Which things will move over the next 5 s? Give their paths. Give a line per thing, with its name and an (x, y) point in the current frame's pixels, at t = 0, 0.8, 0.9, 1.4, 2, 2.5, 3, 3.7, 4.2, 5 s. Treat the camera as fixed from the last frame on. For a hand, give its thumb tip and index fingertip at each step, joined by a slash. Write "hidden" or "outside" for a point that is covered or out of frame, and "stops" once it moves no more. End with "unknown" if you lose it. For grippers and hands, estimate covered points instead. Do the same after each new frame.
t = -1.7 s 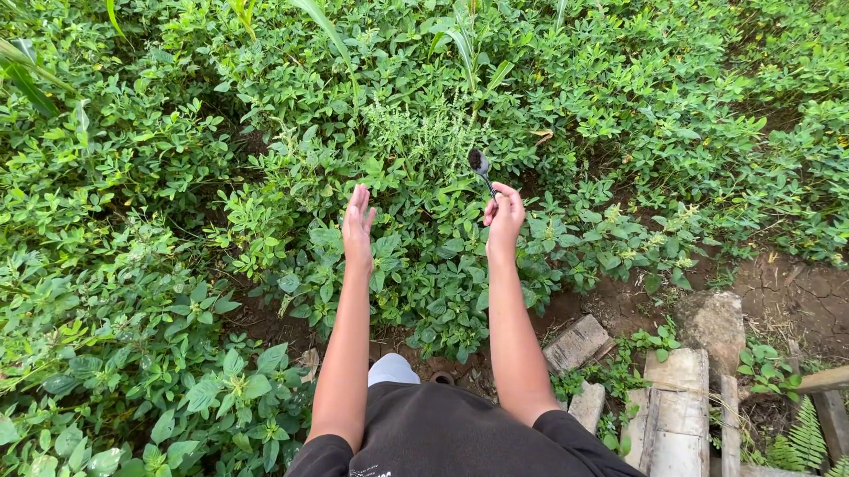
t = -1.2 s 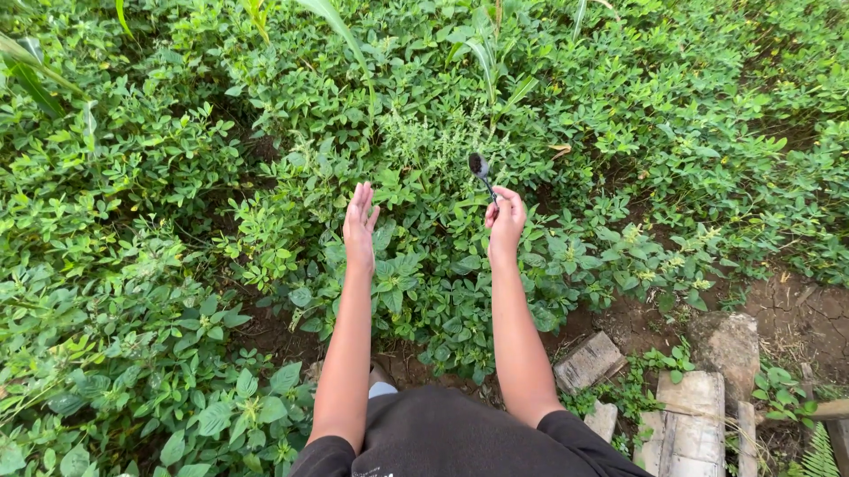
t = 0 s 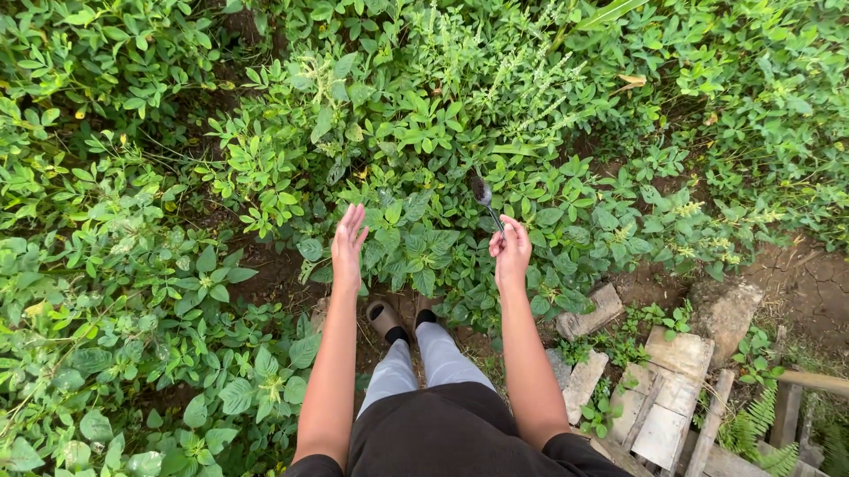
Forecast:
metal spoon with dark handle: (490, 208) (467, 174) (461, 170) (456, 151) (474, 183) (510, 232) (491, 128) outside outside (75, 425)
left hand: (341, 221)/(352, 201) (370, 164)/(374, 155) (379, 154)/(381, 145) (402, 142)/(405, 143) (402, 164)/(408, 165) (368, 178)/(375, 174) (359, 145)/(367, 133) outside outside outside
right hand: (509, 223)/(502, 214) (476, 182)/(474, 177) (469, 177)/(467, 173) (456, 150)/(456, 148) (473, 195)/(476, 184) (510, 237)/(508, 230) (498, 137)/(489, 131) outside outside/(294, 12) (142, 394)/(150, 404)

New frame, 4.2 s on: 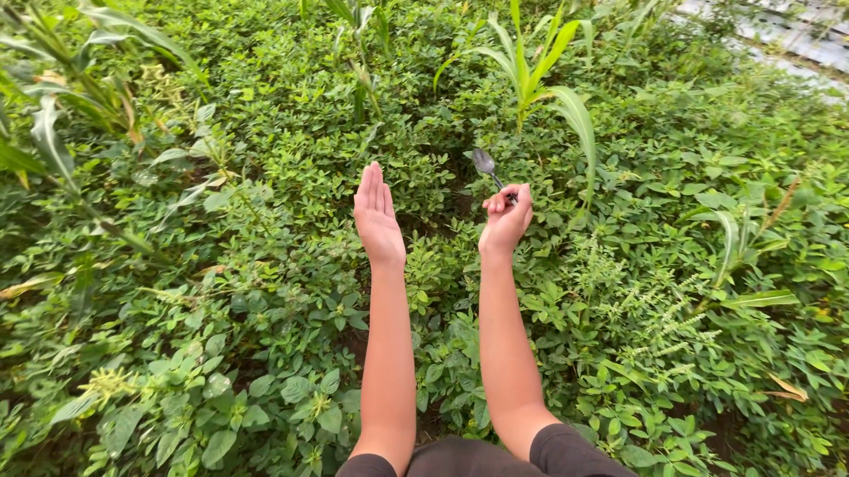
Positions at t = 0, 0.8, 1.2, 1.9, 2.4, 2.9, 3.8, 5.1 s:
metal spoon with dark handle: (494, 178) (301, 286) (204, 381) outside outside outside outside outside
left hand: (357, 196)/(366, 165) (157, 387)/(159, 341) outside outside outside outside outside outside
right hand: (528, 185)/(507, 194) (329, 294)/(323, 305) (233, 373)/(231, 383) outside outside outside outside outside

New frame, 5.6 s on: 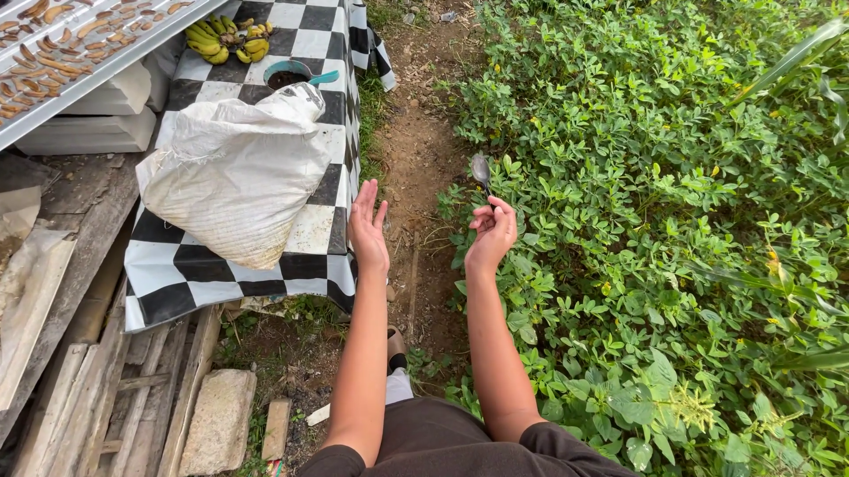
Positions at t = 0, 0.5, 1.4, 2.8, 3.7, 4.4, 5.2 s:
metal spoon with dark handle: (487, 187) (467, 111) (450, 65) outside outside outside outside
left hand: (354, 202)/(367, 179) (356, 114)/(372, 100) (358, 56)/(369, 45) outside outside outside outside
right hand: (501, 207)/(492, 197) (478, 117)/(474, 113) (479, 72)/(466, 66) outside outside outside outside

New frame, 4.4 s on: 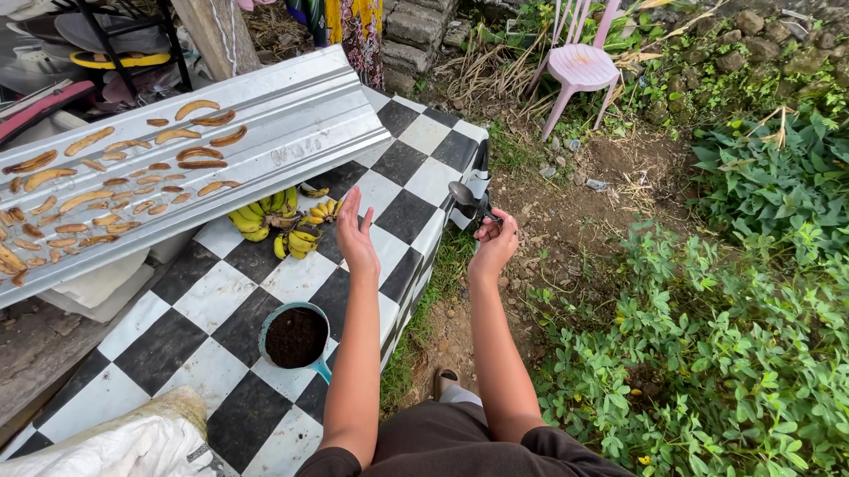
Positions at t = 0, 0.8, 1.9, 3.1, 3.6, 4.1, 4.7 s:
metal spoon with dark handle: (476, 205) (310, 198) (266, 302) (313, 339) (309, 346) (295, 353) (290, 363)
left hand: (339, 211)/(351, 188) (203, 300)/(186, 274) (132, 449)/(138, 405) (210, 434)/(225, 398) (205, 437)/(222, 399) (210, 437)/(226, 399) (206, 445)/(221, 406)
right hand: (511, 219)/(495, 212) (342, 191)/(331, 195) (292, 299)/(283, 299) (329, 331)/(324, 330) (324, 335)/(316, 336) (305, 346)/(299, 345) (299, 356)/(294, 356)

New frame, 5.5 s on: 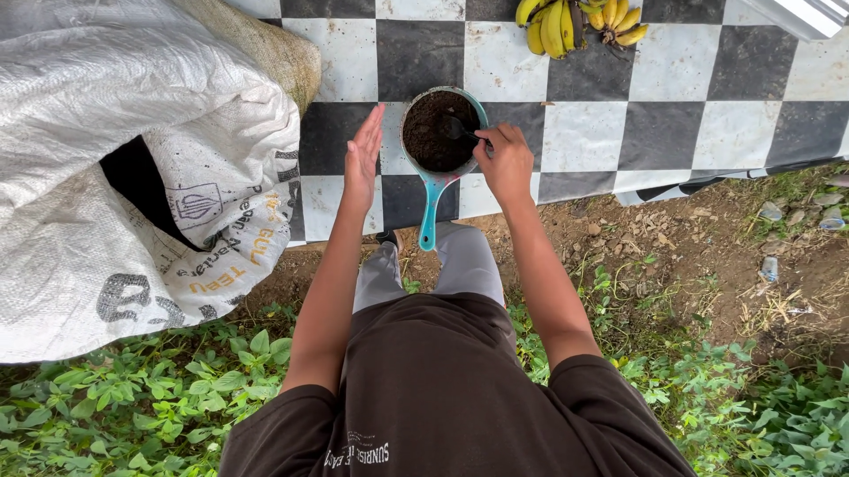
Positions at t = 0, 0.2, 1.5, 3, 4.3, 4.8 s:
metal spoon with dark handle: (466, 134) (446, 132) (439, 126) (472, 139) (501, 128) (523, 132)
left hand: (348, 139)/(377, 106) (340, 142)/(369, 108) (332, 135)/(362, 99) (356, 135)/(386, 106) (361, 147)/(395, 113) (379, 135)/(417, 102)
right hand: (479, 142)/(477, 135) (458, 139)/(455, 130) (458, 132)/(454, 123) (493, 148)/(493, 143) (528, 149)/(519, 139) (553, 154)/(542, 145)

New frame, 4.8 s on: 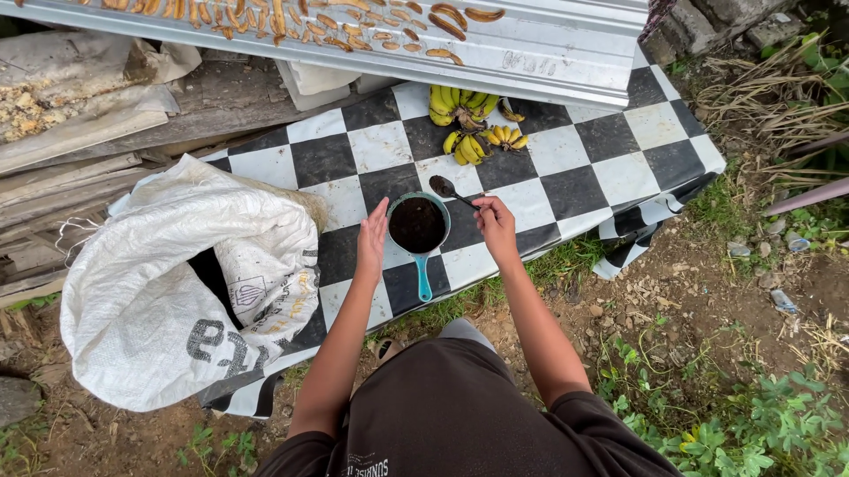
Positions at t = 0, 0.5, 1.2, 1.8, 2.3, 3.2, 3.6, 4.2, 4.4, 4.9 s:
metal spoon with dark handle: (458, 196) (511, 219) (687, 276) (848, 354) outside outside outside outside outside outside
left hand: (361, 215)/(384, 197) (421, 205)/(448, 193) (592, 208)/(613, 203) (750, 246)/(761, 246) (833, 247)/(842, 261) outside outside outside outside outside
right hand: (483, 204)/(473, 200) (535, 238)/(526, 230) (708, 310)/(704, 300) outside outside outside outside outside outside outside

